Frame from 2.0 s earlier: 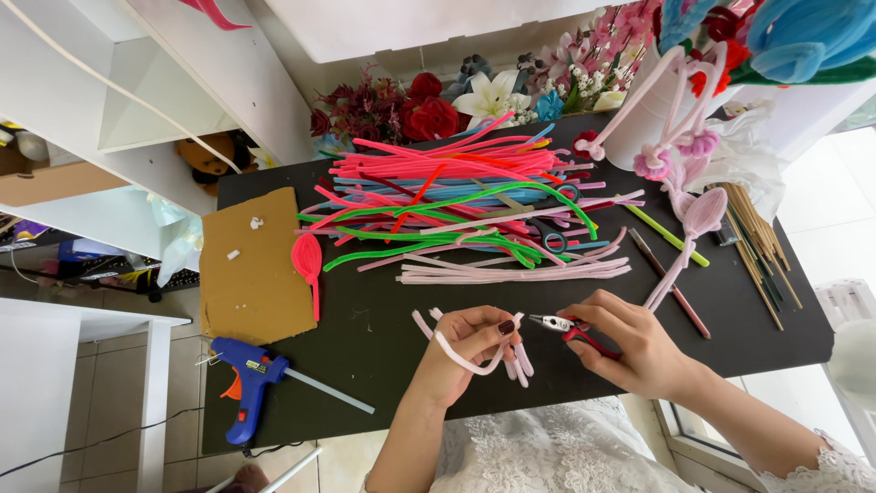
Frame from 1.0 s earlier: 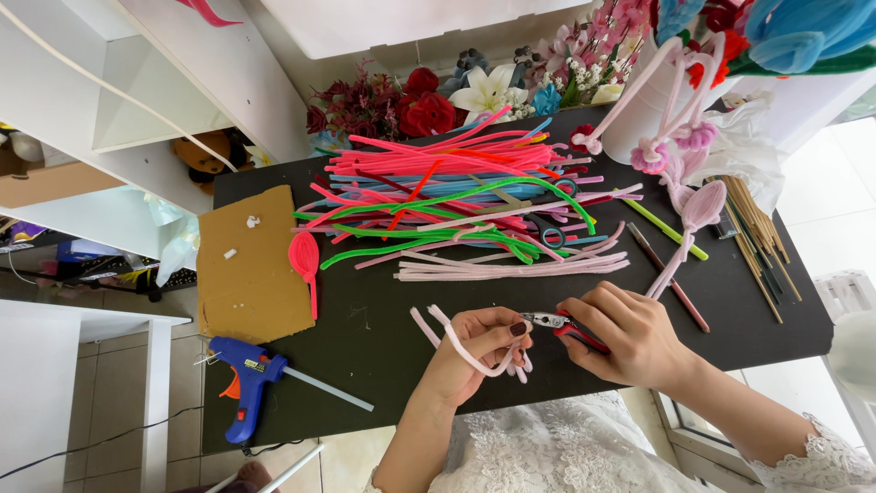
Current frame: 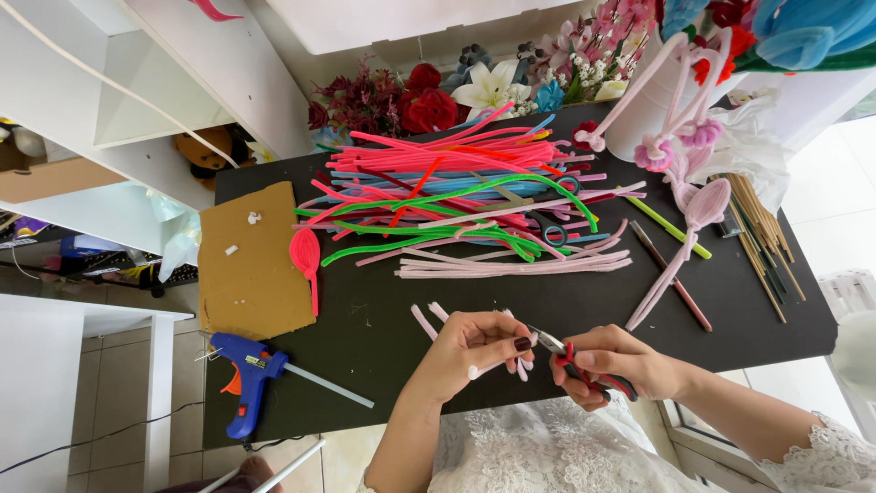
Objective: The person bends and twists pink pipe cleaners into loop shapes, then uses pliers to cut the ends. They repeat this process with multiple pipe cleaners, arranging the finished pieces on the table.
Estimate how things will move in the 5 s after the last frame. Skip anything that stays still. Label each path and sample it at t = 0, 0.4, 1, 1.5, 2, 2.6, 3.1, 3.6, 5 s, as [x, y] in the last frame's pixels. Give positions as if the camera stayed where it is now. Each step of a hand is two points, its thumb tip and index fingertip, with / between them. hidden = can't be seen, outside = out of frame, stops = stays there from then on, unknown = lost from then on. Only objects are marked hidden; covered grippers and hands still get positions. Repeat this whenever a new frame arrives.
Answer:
red and black pliers: [575, 359] [603, 325] [747, 300] [766, 308] [621, 336] [626, 319] [611, 347] [592, 350] [596, 352]
short pale pink pipe cleaner: [476, 370] [494, 373] [507, 367] [502, 361] [520, 384] [489, 386] [495, 373] [492, 381] [490, 383]
left hand: [523, 342]/[532, 342] [529, 338]/[533, 337] [525, 322]/[530, 312] [518, 317]/[527, 308] [533, 322]/[534, 310] [510, 326]/[523, 325] [518, 330]/[521, 321] [519, 334]/[527, 337] [535, 356]/[534, 361]
right hand: [577, 360]/[564, 388] [598, 344]/[590, 322] [713, 305]/[744, 293] [728, 303]/[754, 290] [583, 328]/[585, 309] [599, 330]/[603, 302] [577, 349]/[580, 316] [559, 341]/[564, 319] [570, 370]/[557, 356]

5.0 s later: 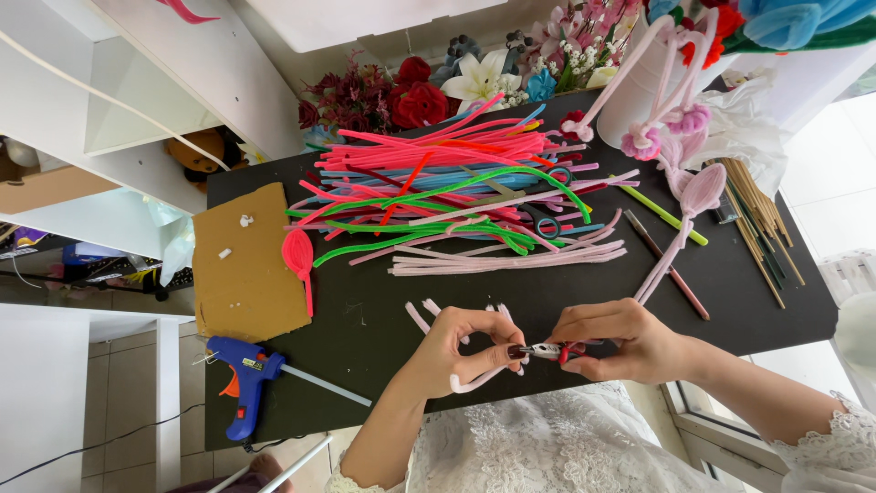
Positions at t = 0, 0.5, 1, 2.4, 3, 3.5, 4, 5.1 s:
red and black pliers: [565, 352] [575, 326] [742, 290] [724, 288] stops
short pale pink pipe cleaner: [482, 379] [479, 381] [483, 373] [487, 334] [508, 325] [504, 317] [505, 316] [506, 347]
left hand: [526, 350]/[525, 356] [523, 341]/[522, 346] [517, 327]/[522, 323] [478, 275]/[479, 268] [496, 295]/[493, 277] [501, 297]/[497, 282] [510, 299]/[487, 274] [516, 327]/[524, 324]
right hand: [562, 363]/[549, 349] [572, 342]/[562, 322] [727, 300]/[745, 287] [662, 291]/[681, 267] [522, 300]/[522, 286] [515, 306]/[513, 295] [516, 296]/[513, 288] [505, 304]/[506, 316]

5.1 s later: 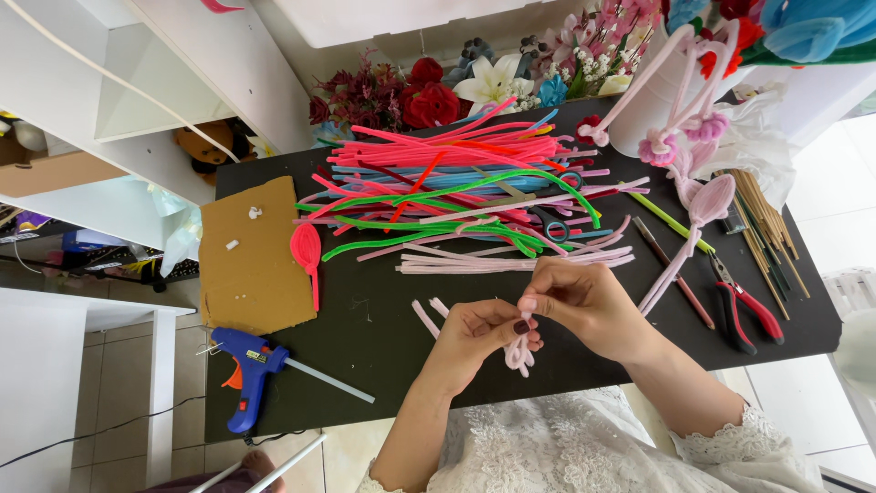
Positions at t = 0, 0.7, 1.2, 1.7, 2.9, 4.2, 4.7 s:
short pale pink pipe cleaner: [519, 345] [526, 330] [436, 338] [407, 328] [413, 307] [415, 322] [415, 322]
long pale pink pipe cleaner: [521, 204] [521, 204] [521, 204] [521, 204] [521, 204] [527, 204] [654, 153]
bundle of pale pink pipe cleaners: [516, 263] [516, 263] [516, 263] [516, 263] [536, 254] [520, 267] [518, 280]
left hand: [530, 325]/[537, 323] [524, 351]/[526, 338] [444, 364]/[444, 351] [420, 349]/[415, 338] [440, 321]/[447, 308] [510, 292]/[503, 258] [516, 283]/[516, 254]
right hand: [520, 301]/[520, 313] [529, 296]/[532, 305] [428, 310]/[437, 319] [456, 335]/[465, 326] [547, 260]/[539, 254] [524, 216]/[523, 202] [652, 152]/[655, 153]

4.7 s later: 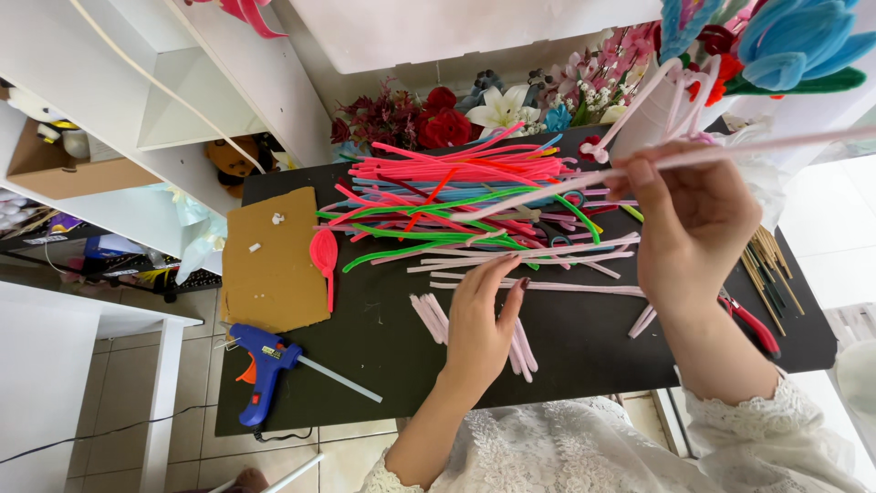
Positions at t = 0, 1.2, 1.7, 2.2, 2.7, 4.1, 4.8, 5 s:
long pale pink pipe cleaner: [643, 166] [530, 318] [539, 320] [542, 289] [563, 300] [549, 297] [523, 288] [414, 293]
left hand: [521, 285]/[521, 258] [526, 295]/[551, 296] [532, 302]/[557, 308] [532, 305]/[550, 322] [528, 325]/[545, 323] [508, 344]/[516, 328] [506, 354]/[514, 352] [420, 361]/[428, 354]
right hand: [639, 160]/[642, 162] [541, 282]/[537, 263] [526, 284]/[523, 284] [543, 264]/[538, 266] [580, 283]/[580, 288] [577, 271]/[569, 269] [540, 266]/[530, 255] [647, 248]/[649, 249]

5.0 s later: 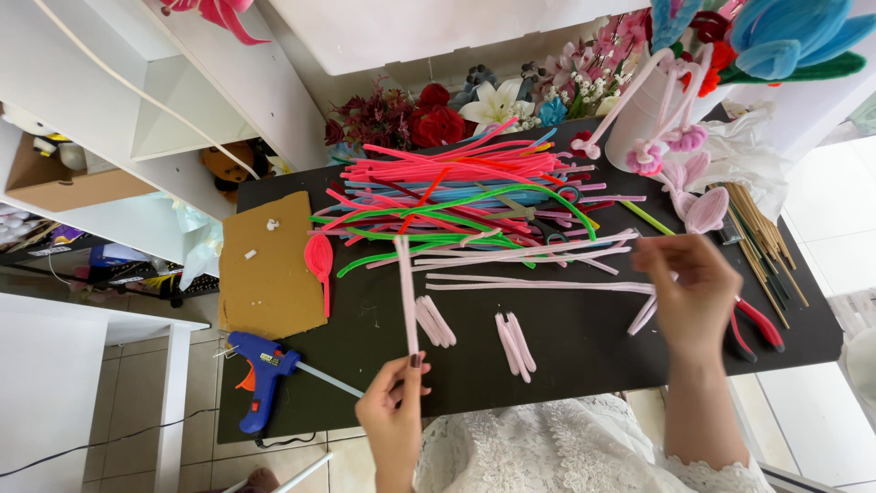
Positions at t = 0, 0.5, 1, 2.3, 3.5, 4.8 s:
long pale pink pipe cleaner: [408, 297] [405, 308] [398, 326] stops
long folded pale pink pipe cleaner: [643, 315] [666, 298] [541, 345] [477, 301] [492, 298] [508, 301]
left hand: [415, 366]/[423, 358] [409, 358]/[411, 397] [538, 373]/[525, 309] [486, 317]/[498, 305] [494, 311]/[480, 289] [509, 324]/[489, 285]
right hand: [643, 245]/[645, 246] [680, 262]/[683, 282] [540, 337]/[537, 334] [541, 318]/[539, 309] [525, 331]/[524, 321] [516, 254]/[502, 249]

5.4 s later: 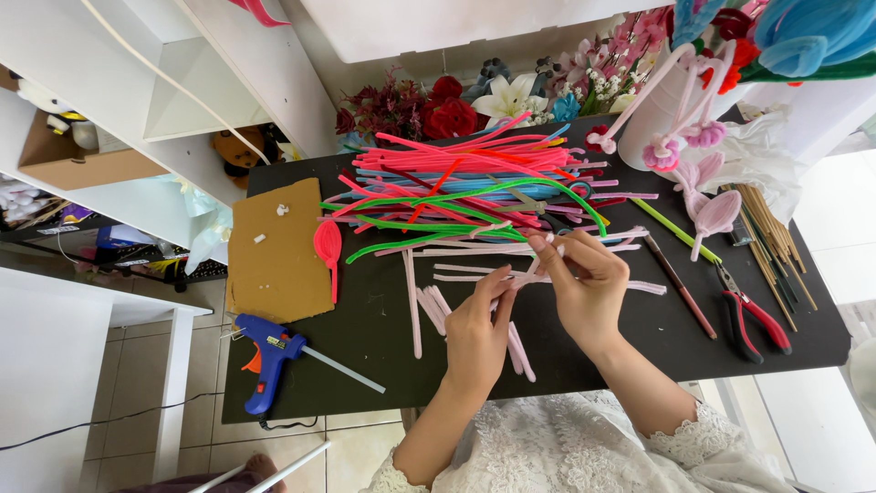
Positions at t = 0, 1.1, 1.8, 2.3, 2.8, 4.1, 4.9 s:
long folded pale pink pipe cleaner: [524, 277] [535, 211] [435, 195] [470, 214] [459, 223] [475, 241] [470, 241]
short folded pink pipe cleaner: [517, 346] [517, 346] [517, 346] [529, 340] [540, 314] [510, 270] [509, 259]
short folded pink pipe cleaner: [521, 357] [521, 357] [521, 357] [519, 343] [524, 320] [529, 333] [529, 333]
left hand: [511, 290]/[509, 272] [439, 257]/[435, 242] [412, 221]/[436, 231] [473, 241]/[485, 244] [459, 239]/[476, 225] [488, 250]/[485, 239] [477, 250]/[476, 236]
right hand: [530, 238]/[535, 268] [540, 158]/[539, 192] [510, 271]/[512, 273] [525, 349]/[527, 328] [547, 325]/[531, 311] [522, 283]/[528, 276] [534, 283]/[537, 275]

